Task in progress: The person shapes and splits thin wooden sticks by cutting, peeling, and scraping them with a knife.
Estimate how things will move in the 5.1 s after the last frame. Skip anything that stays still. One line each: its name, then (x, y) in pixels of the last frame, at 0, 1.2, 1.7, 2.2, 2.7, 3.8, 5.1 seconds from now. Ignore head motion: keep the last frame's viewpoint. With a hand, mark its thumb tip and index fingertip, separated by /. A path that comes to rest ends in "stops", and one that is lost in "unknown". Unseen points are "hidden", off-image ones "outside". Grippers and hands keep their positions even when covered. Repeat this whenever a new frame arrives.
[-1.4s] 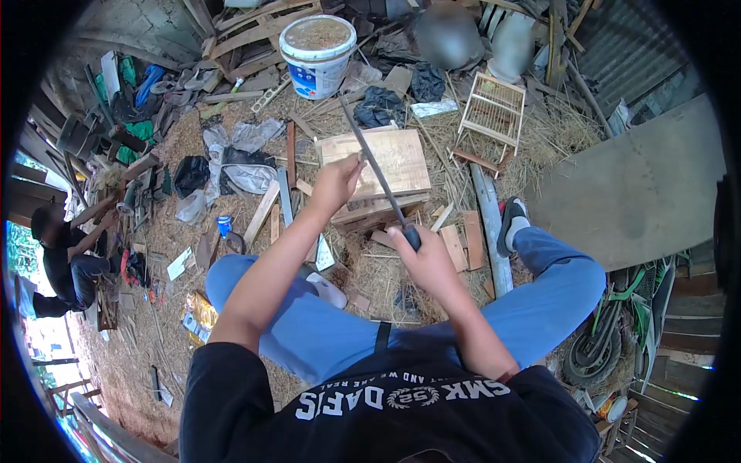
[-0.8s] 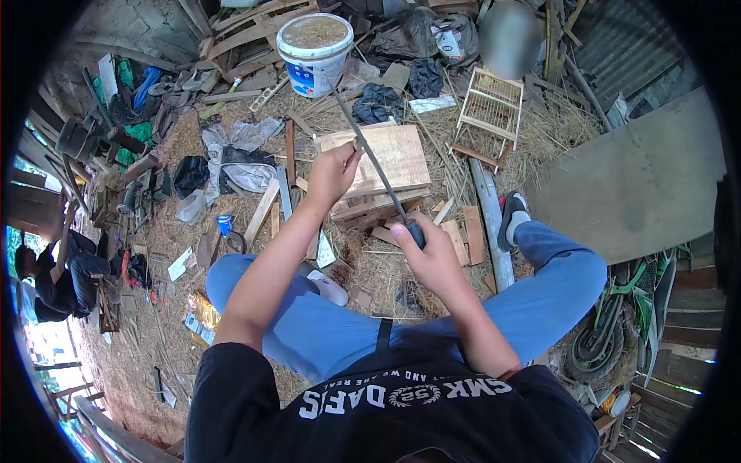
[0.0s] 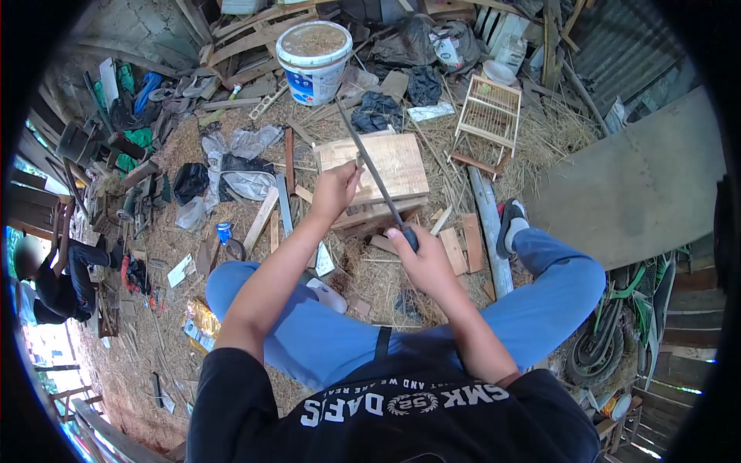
long knife with black handle: (377, 177) (383, 195) (377, 196) (363, 185) (387, 158) (375, 180) (376, 175)
thin wooden stick: (360, 162) (361, 169) (358, 163) (352, 158) (364, 133) (358, 144) (367, 150)
left hand: (359, 172)/(361, 165) (401, 88)/(402, 81) (360, 122)/(364, 117) (349, 150)/(349, 142) (295, 135)/(303, 131) (300, 137)/(306, 132) (316, 149)/(319, 136)
right hand: (391, 233)/(402, 246) (389, 227)/(397, 238) (385, 228)/(393, 240) (373, 225)/(383, 235) (390, 217)/(392, 231) (377, 221)/(383, 231) (378, 222)/(383, 233)

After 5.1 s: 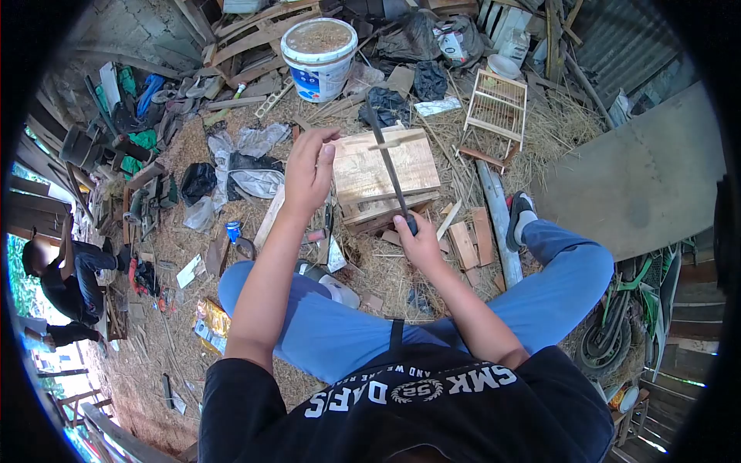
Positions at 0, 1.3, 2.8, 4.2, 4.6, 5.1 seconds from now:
long knife with black handle: (390, 170) (379, 194) (378, 200) stops
thin wooden stick: (381, 146) (357, 169) (336, 164) (342, 156) (341, 178) (324, 172)
thin pale wooden strip: hidden (375, 162) (354, 158) (362, 152) (370, 158) (415, 164)
left hand: (333, 145)/(336, 132) (353, 169)/(350, 151) (321, 158)/(320, 154) (346, 164)/(335, 133) (349, 168)/(347, 146) (329, 148)/(339, 148)
right hand: (394, 217)/(398, 228) (388, 227)/(398, 240) (386, 230)/(400, 239) (384, 231)/(396, 243) stops

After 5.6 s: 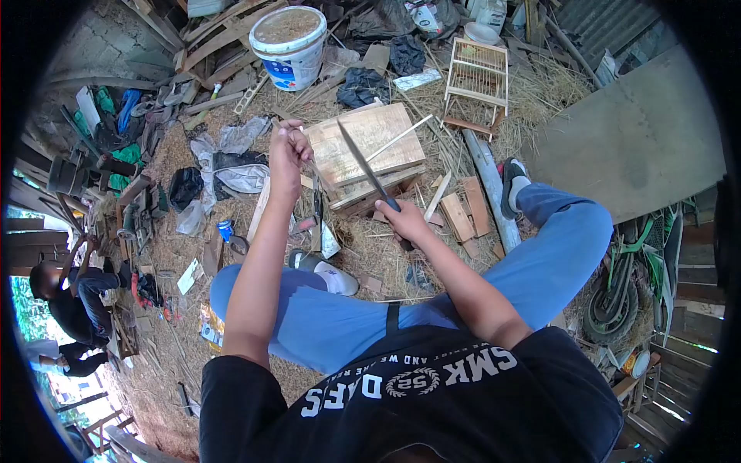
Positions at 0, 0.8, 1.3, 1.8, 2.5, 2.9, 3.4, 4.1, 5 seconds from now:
long knife with black handle: (370, 176) (382, 153) (403, 148) (416, 142) (430, 126) (387, 127) (343, 147) (344, 148) (335, 155)
thin wooden stick: (303, 153) (323, 165) (332, 165) (334, 161) (379, 187) (325, 145) (328, 150) stops
left hand: (281, 128)/(299, 124) (287, 133)/(304, 122) (297, 138)/(310, 127) (287, 138)/(295, 130) (371, 199)/(373, 190) (324, 145)/(324, 140) (331, 146)/(323, 142) stops
right hand: (377, 204)/(386, 219) (366, 205)/(380, 203) (373, 203)/(390, 192) (382, 194)/(398, 184) (395, 182)/(411, 169) (385, 187)/(390, 189) (359, 208)/(363, 210) (366, 200)/(361, 206) (356, 207)/(368, 203)

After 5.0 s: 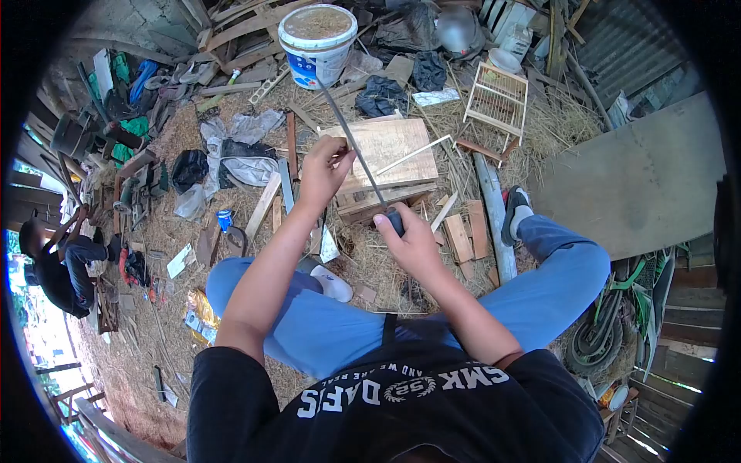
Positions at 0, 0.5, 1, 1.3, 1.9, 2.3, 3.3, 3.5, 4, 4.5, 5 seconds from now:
left hand: (355, 153)/(347, 149) (349, 143)/(344, 133) (342, 147)/(339, 143) (341, 148)/(338, 144) (341, 149)/(337, 147) (340, 149)/(336, 148) (342, 147)/(337, 148) (349, 144)/(339, 130) (350, 151)/(349, 143) (341, 151)/(344, 144) (346, 149)/(351, 141)

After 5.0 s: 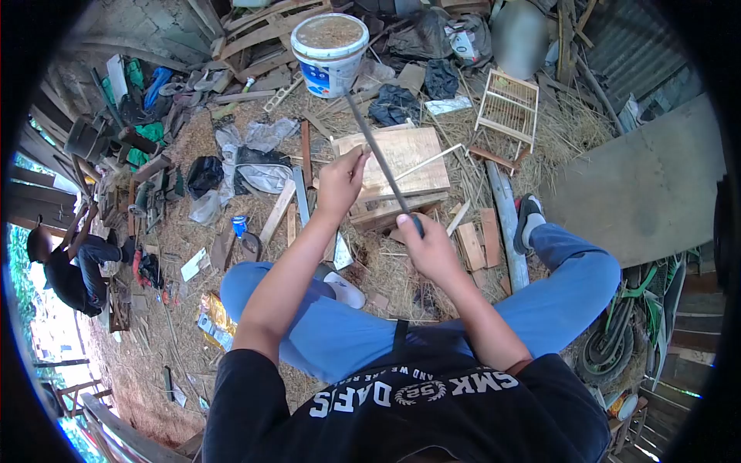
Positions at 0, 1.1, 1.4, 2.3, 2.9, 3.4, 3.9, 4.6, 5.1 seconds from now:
long knife with black handle: (383, 167) (388, 167) (384, 166) (383, 162) (394, 163) (407, 162) (411, 174) (395, 178) (398, 193)
thin wooden stick: (365, 154) (370, 165) (368, 164) (370, 163) (371, 155) (378, 148) (386, 174) (382, 177) (380, 175)
left hand: (359, 158)/(363, 150) (356, 160)/(357, 147) (416, 37)/(419, 13) (411, 30)/(423, 3) (378, 155)/(368, 161) (386, 153)/(375, 160) (350, 147)/(347, 137) (446, 63)/(466, 45) (404, 110)/(406, 95)
right hand: (399, 218)/(405, 234) (407, 222)/(410, 236) (405, 220)/(410, 237) (409, 218)/(418, 238) (415, 220)/(420, 235) (429, 225)/(430, 247) (426, 215)/(433, 240) (418, 227)/(424, 246) (415, 233)/(425, 250)

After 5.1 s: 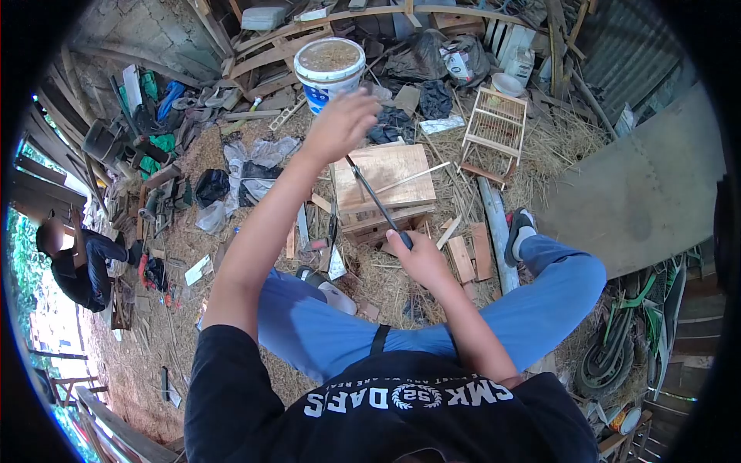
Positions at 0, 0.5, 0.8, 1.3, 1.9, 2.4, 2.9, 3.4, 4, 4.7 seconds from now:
long knife with black handle: (375, 199) (371, 172) (364, 192) (365, 195) (363, 213) (367, 216) (441, 202) (455, 241) (456, 242) (447, 247)
thin wooden stick: (359, 183) (353, 156) (355, 168) (356, 168) (362, 177) (315, 172) (337, 199) (360, 224) (353, 232) (340, 222)
left hand: (377, 125)/(381, 112) (238, 152)/(265, 147) (243, 151)/(267, 149) (249, 152)/(267, 152) (268, 152)/(277, 150) (324, 171)/(322, 162) (342, 200)/(341, 194) (363, 231)/(366, 221) (356, 241)/(357, 230) (343, 233)/(342, 218)
right hand: (389, 234)/(402, 252) (383, 223)/(389, 242) (378, 223)/(386, 243) (373, 223)/(381, 238) (376, 234)/(386, 253) (376, 233)/(386, 248) (435, 212)/(441, 222) (451, 262)/(461, 262) (434, 272)/(433, 265) (407, 247)/(404, 240)

